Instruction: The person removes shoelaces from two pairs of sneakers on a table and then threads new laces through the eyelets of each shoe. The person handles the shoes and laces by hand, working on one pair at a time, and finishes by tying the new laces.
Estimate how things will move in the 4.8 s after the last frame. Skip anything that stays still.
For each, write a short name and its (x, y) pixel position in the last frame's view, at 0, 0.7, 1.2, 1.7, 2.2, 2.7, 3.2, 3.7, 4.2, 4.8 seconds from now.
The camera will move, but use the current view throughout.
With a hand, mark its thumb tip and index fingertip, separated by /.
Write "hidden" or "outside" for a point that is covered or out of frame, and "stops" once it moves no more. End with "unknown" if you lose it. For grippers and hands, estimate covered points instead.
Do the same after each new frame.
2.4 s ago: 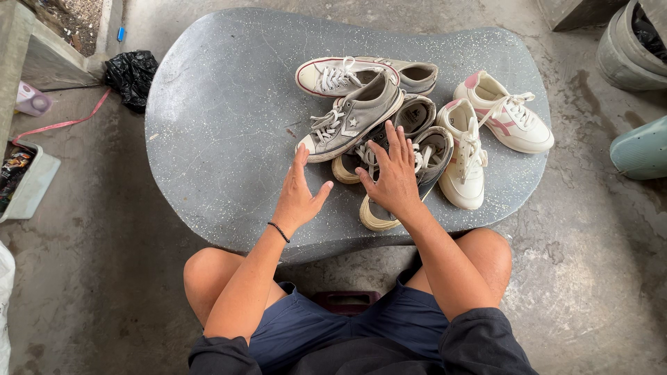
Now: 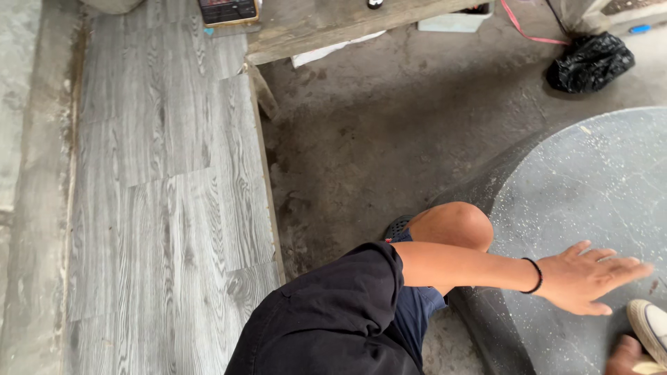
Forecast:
light grey star sneaker: (652, 331) (644, 337) (629, 323) (631, 268) (585, 202) (628, 233) stops
white shoelace: outside outside outside outside outside outside outside (634, 364) (602, 353) (602, 353)
left hand: (609, 312)/(657, 267) (604, 361)/(644, 310) (567, 334)/(596, 288) (565, 286)/(576, 227) (529, 230)/(526, 181) (597, 305)/(631, 260) outside (629, 344)/(602, 307) outside outside

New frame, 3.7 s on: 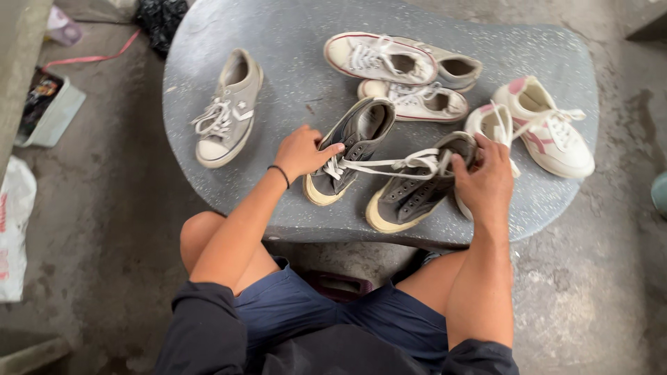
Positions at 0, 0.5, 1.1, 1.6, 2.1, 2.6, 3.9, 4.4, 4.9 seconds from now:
light grey star sneaker: (448, 68) (448, 68) (448, 68) (448, 68) (411, 65) hidden (190, 108) stops
white sneaker with red trim: (380, 59) (379, 62) (374, 68) (304, 126) (307, 120) stops
white sneaker with red trim: (415, 102) (415, 102) (415, 102) (415, 102) (415, 102) (415, 102) (418, 108) (420, 110) (282, 62)
dark grey sneaker with cream sole: (349, 149) (341, 165) stops
dark grey sneaker with cream sole: (421, 184) (415, 191) (414, 197) (415, 197) (413, 195) (415, 196) (401, 205) (398, 208) (396, 205)
white shoelace: (417, 162) (417, 168) (415, 172) (415, 175) (416, 173) (416, 173) (404, 181) stops
white shoelace: (338, 167) (330, 179) stops
left hand: (344, 149)/(320, 146) (362, 86)/(369, 50) (382, 91)/(369, 46) (334, 95)/(306, 80) (440, 89)/(447, 74) outside/(273, 1) (384, 113)/(390, 88) (411, 140)/(432, 95) (303, 84)/(269, 38)
right hand: (455, 157)/(478, 135) (450, 158)/(474, 138) (448, 163)/(469, 143) (448, 164)/(471, 144) (448, 161)/(469, 141) (445, 164)/(468, 141) (440, 164)/(446, 145) (420, 172)/(421, 160) (424, 169)/(427, 156)

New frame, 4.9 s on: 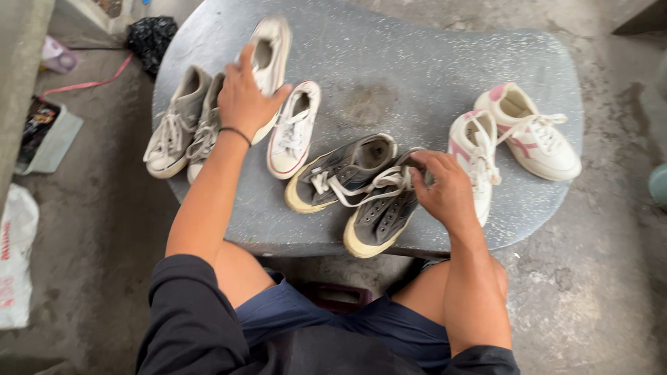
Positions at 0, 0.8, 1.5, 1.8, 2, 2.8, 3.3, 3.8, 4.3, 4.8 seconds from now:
white sneaker with red trim: (267, 71) (252, 117) stops
dark grey sneaker with cream sole: (340, 172) (340, 172) (340, 172) (340, 172) (340, 172) (351, 165) (336, 164) (332, 156) (332, 156) (341, 161)
dark grey sneaker with cream sole: (386, 206) (388, 204) (388, 204) (388, 204) (384, 203) (394, 196) (394, 196) (395, 195) (394, 174) (393, 166)
white shoelace: (390, 179) (392, 180) (409, 175) (394, 179) (383, 177) (446, 200) (453, 257) (500, 246) (533, 313) (478, 257)
white shoelace: (325, 182) (325, 182) (352, 178) (273, 184) (252, 189) (275, 200) (275, 200) (275, 200) (275, 200) (347, 177)
left hand: (289, 91)/(253, 47) (310, 132)/(295, 104) (347, 178)/(348, 172) (256, 171)/(263, 177) (221, 195)/(233, 192) (360, 182)/(363, 167) (347, 166)/(348, 138) (412, 169)/(389, 144) (389, 138)/(378, 139) (393, 136)/(359, 132)
right hand: (412, 170)/(414, 157) (439, 180)/(442, 162) (454, 183)/(464, 180) (442, 190)/(441, 179) (387, 190)/(391, 178) (476, 199)/(481, 185) (510, 286)/(482, 267) (503, 231)/(507, 225) (505, 280)/(509, 270) (411, 224)/(420, 187)

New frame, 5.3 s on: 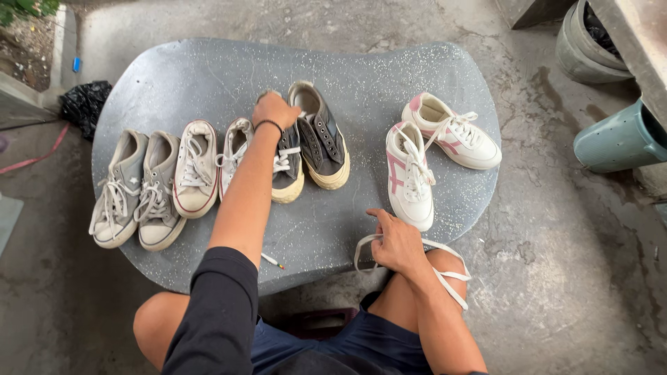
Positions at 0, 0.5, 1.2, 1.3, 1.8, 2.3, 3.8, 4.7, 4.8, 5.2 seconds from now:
dark grey sneaker with cream sole: (286, 151) (281, 139) (278, 147) (282, 162) (294, 228) (296, 231) (293, 235) (296, 236) stops
white shoelace: (436, 255) (412, 253) (305, 218) stops
white shoelace: (283, 159) (272, 161) (246, 204) (251, 220) (276, 238) (280, 252) (282, 247) (276, 256) stops
left hand: (297, 110)/(283, 109) (279, 166)/(276, 148) (285, 253)/(292, 253) (287, 270)/(295, 270) (296, 249)/(292, 223) (288, 241)/(285, 228) (300, 240)/(296, 240) (302, 254)/(290, 219) (302, 253)/(290, 218) (300, 253)/(292, 226)
right hand: (382, 240)/(372, 211) (375, 202)/(361, 187) (286, 178)/(289, 168) (290, 187)/(295, 184) (316, 233)/(313, 224) (310, 221)/(290, 206) (313, 249)/(306, 242) (315, 255)/(304, 251) (314, 256)/(305, 252) (315, 246)/(329, 244)

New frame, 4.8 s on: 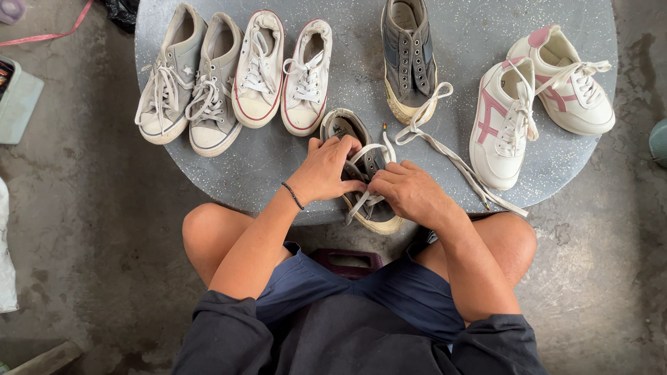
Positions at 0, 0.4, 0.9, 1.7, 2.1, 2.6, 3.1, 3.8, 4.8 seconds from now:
white shoelace: (369, 187) (375, 187) (379, 182) (379, 182) (388, 185) (402, 177) (387, 184) (371, 190) (367, 189)
left hand: (363, 191)/(357, 151) (359, 190)/(355, 159) (361, 186)/(354, 164) (384, 155)/(366, 162) (381, 154)/(362, 166) (379, 155)/(361, 167) (380, 156)/(361, 168) (362, 188)/(359, 180) (367, 182)/(361, 174)
right hand: (382, 196)/(373, 190) (385, 186)/(400, 186) (397, 168)/(404, 167) (390, 166)/(399, 166) (406, 191)/(416, 180) (455, 169)/(461, 161) (412, 165)/(422, 166) (384, 194)/(379, 182) (379, 198)/(379, 189)

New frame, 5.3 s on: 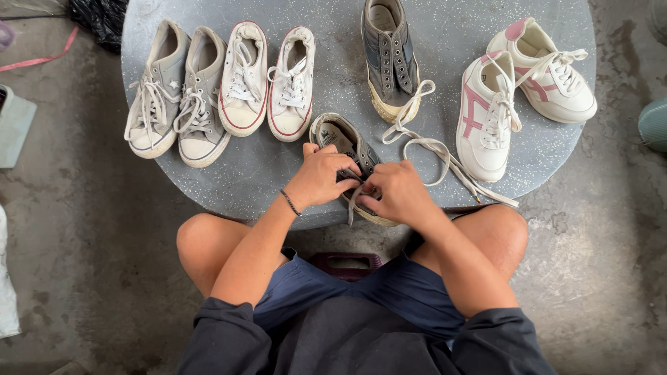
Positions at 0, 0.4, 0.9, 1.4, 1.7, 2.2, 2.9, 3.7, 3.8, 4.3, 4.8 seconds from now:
dark grey sneaker with cream sole: (352, 169) (361, 170) (357, 165) (360, 166) (357, 166) (363, 165) (363, 147) (357, 151) stops
white shoelace: (356, 194) (366, 192) (364, 192) (365, 198) (370, 193) (378, 200) (398, 197) (387, 163) (386, 162) (399, 161) (389, 162)
left hand: (356, 189)/(356, 178) (358, 189)/(355, 175) (358, 183)/(355, 170) (360, 185)/(357, 172) (358, 186)/(356, 172) (357, 181)/(353, 168) (359, 166)/(354, 155) (360, 170)/(359, 159) (361, 170)/(360, 160) (368, 181)/(369, 164) (369, 182)/(372, 173)
right hand: (365, 198)/(372, 193) (375, 200)/(381, 196) (370, 207)/(382, 206) (374, 219)/(367, 219) (366, 232)/(362, 233) (396, 229)/(381, 230) (441, 254)/(420, 261) (376, 184)/(377, 172) (375, 185)/(379, 180) (406, 169)/(410, 163) (395, 176)/(396, 163)

